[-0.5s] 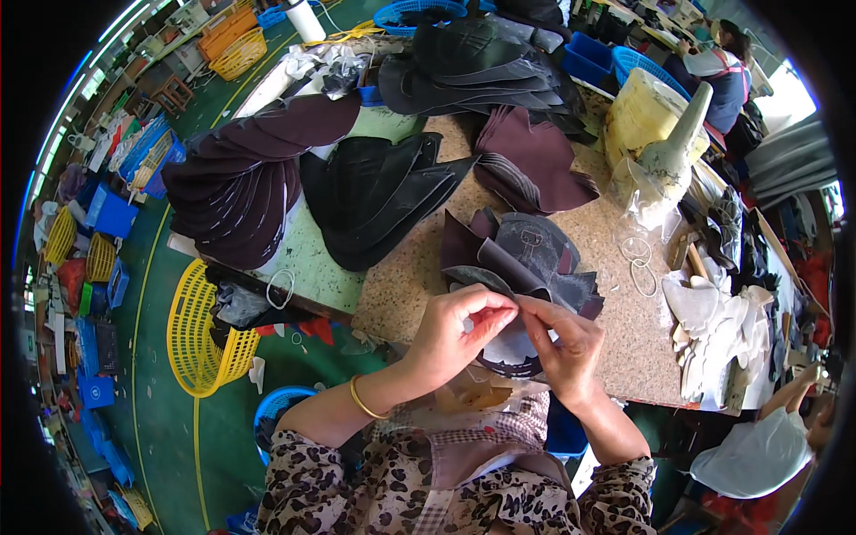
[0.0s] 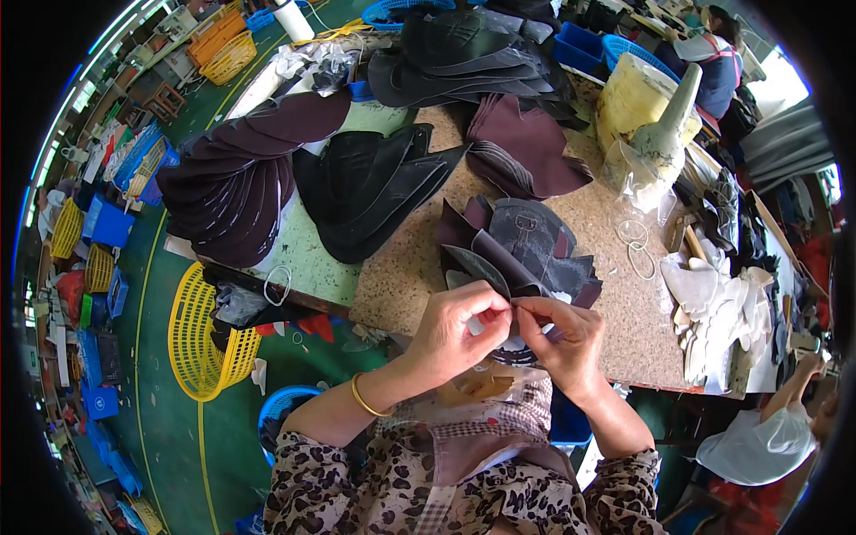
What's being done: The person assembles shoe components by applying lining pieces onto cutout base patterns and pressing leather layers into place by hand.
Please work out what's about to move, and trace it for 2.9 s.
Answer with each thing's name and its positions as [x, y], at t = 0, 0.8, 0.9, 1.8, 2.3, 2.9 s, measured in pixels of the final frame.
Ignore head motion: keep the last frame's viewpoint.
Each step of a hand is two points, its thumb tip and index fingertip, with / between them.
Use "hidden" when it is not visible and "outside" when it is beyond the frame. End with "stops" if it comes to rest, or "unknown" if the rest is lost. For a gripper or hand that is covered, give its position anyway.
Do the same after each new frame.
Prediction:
dark maroon leather piece: [494, 265] [509, 260] [524, 263] [606, 271] [619, 297] [631, 280]
left hand: [505, 314]/[504, 312] [536, 315]/[519, 323] [548, 322]/[529, 329] [563, 482]/[569, 473] [597, 261]/[591, 203] [576, 239]/[594, 268]
right hand: [524, 315]/[523, 302] [555, 283]/[550, 272] [568, 274]/[566, 268] [634, 212]/[636, 211] [627, 248]/[629, 245] [638, 268]/[640, 251]

